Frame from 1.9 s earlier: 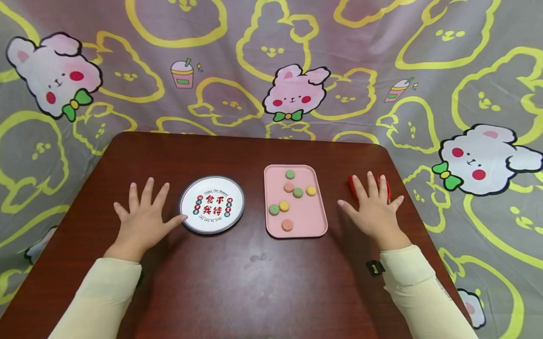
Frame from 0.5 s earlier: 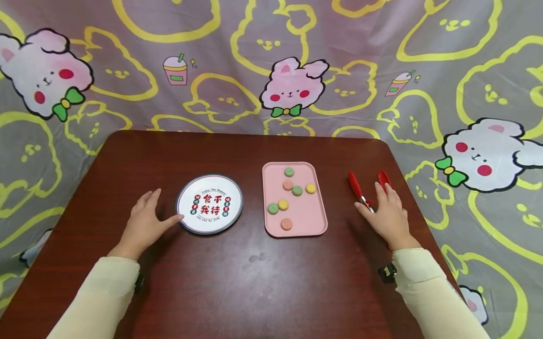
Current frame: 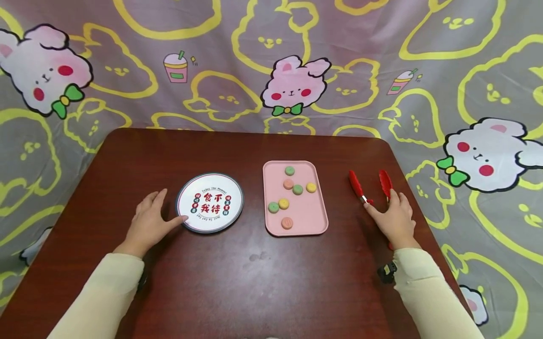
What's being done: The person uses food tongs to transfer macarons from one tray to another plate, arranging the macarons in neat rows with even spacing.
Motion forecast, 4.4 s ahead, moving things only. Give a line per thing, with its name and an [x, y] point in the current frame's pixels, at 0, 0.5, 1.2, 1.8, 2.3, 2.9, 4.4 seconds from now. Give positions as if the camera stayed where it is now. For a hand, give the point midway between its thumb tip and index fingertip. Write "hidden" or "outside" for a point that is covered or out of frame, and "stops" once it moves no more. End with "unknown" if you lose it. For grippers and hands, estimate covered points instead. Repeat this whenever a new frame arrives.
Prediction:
left hand: [174, 204] [179, 209] [181, 209] [181, 211] [184, 212] stops
right hand: [379, 197] [382, 202] [385, 207] [386, 207] [385, 205] [383, 205] [374, 202]

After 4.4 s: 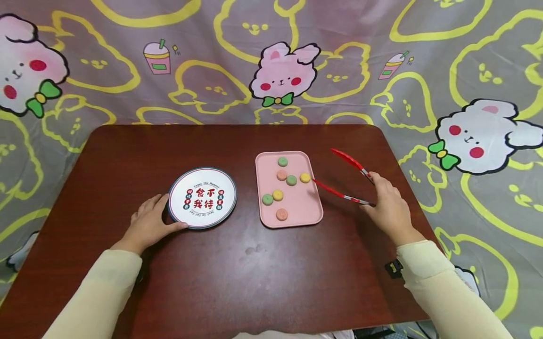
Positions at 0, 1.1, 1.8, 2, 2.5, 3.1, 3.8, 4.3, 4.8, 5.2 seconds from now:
red food tongs: [367, 190] [351, 207] [341, 216] [338, 218] [335, 219] [333, 217] stops
right hand: [367, 191] [347, 207] [338, 217] [335, 219] [332, 220] [330, 218] [327, 216] stops

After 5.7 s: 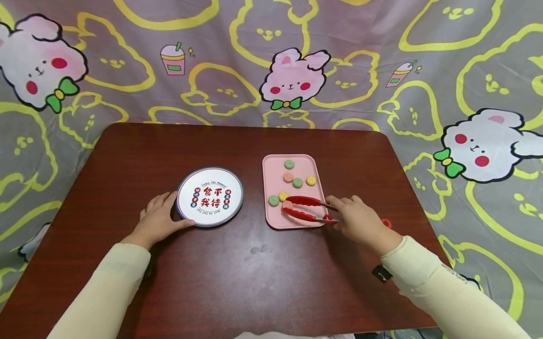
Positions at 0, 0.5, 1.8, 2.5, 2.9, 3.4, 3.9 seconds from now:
red food tongs: [336, 214] [331, 205] [300, 181] [280, 180] [269, 181] [259, 181] [251, 182]
pink macaron: [287, 205] [282, 194] [254, 174] [235, 173] [225, 174] [216, 176] [209, 176]
right hand: [332, 215] [328, 204] [299, 182] [277, 182] [267, 183] [258, 182] [248, 181]

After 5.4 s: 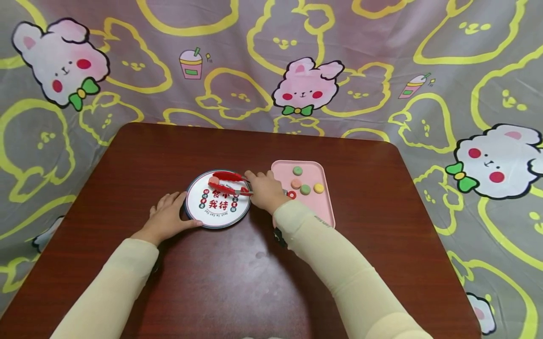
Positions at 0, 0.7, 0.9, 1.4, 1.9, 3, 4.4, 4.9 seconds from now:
red food tongs: [250, 187] [250, 187] [250, 186] [255, 184] [265, 179] [287, 179] [323, 194] [327, 200]
right hand: [247, 184] [246, 185] [245, 184] [253, 182] [263, 178] [288, 179] [322, 195] [328, 200]

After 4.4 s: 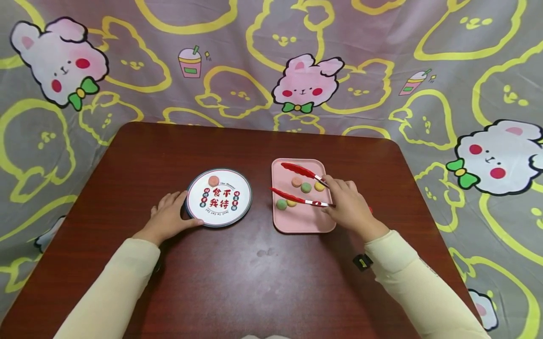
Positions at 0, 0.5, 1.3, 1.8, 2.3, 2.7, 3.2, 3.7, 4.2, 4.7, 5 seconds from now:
red food tongs: [323, 192] [328, 197] [335, 205] [338, 208] [338, 209] [337, 209] [337, 209] [339, 210] [341, 209] [342, 203] [339, 199]
yellow macaron: [291, 202] [291, 202] [291, 202] [291, 202] [291, 202] [291, 202] [293, 200] [293, 200] [295, 196] [296, 188] [293, 183]
right hand: [323, 193] [329, 198] [335, 205] [336, 208] [336, 208] [336, 209] [336, 208] [338, 210] [340, 209] [340, 203] [337, 199]

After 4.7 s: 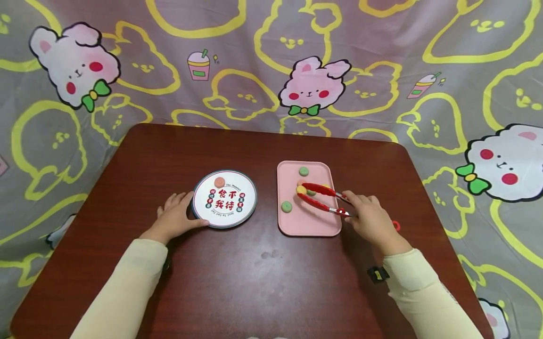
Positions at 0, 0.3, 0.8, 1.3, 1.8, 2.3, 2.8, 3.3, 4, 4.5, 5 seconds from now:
red food tongs: [347, 206] [344, 202] [335, 193] [320, 184] [308, 179] [299, 178] [288, 179] [281, 180] [274, 181] stops
yellow macaron: [301, 190] [298, 185] [288, 176] [274, 171] [264, 167] [255, 167] [246, 171] [240, 173] [232, 176] [231, 179] [230, 180]
right hand: [345, 206] [343, 202] [335, 191] [319, 185] [307, 180] [299, 177] [289, 179] [283, 181] [273, 181] [269, 181] [267, 181]

